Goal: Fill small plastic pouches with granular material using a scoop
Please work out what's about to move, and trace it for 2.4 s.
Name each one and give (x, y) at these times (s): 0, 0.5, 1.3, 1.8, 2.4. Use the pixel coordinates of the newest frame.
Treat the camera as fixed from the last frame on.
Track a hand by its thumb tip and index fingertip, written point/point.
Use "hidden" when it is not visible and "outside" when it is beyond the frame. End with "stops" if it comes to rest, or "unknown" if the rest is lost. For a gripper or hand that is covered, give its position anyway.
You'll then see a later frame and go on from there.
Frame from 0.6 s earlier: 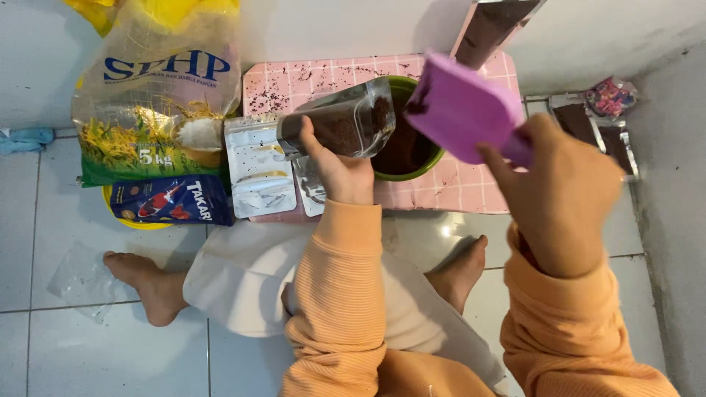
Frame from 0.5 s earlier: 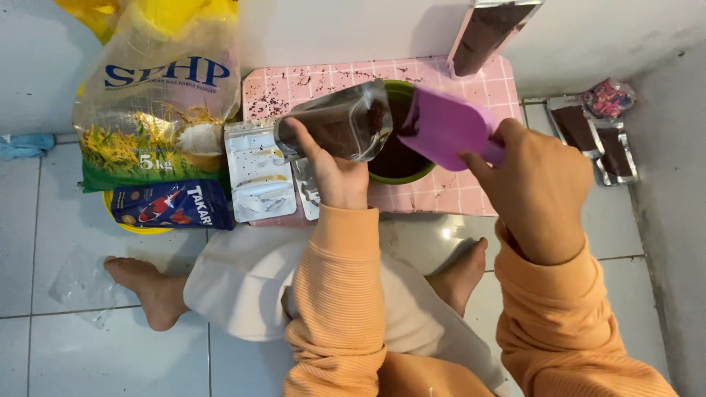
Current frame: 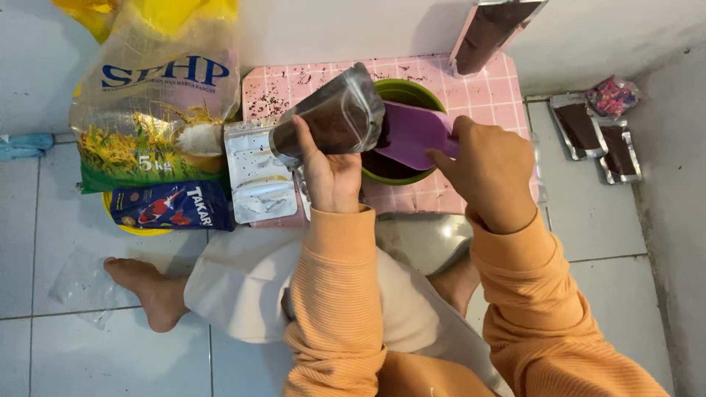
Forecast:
purple plastic scoop: (415, 136) (458, 125) (460, 122) (460, 124) (439, 127)
left hand: (293, 107)/(317, 107) (304, 121)/(317, 113) (313, 125)/(324, 114) stops
right hand: (435, 156)/(460, 145) (490, 151)/(511, 166) (507, 155)/(531, 166) (496, 162)/(533, 167) (468, 160)/(517, 175)

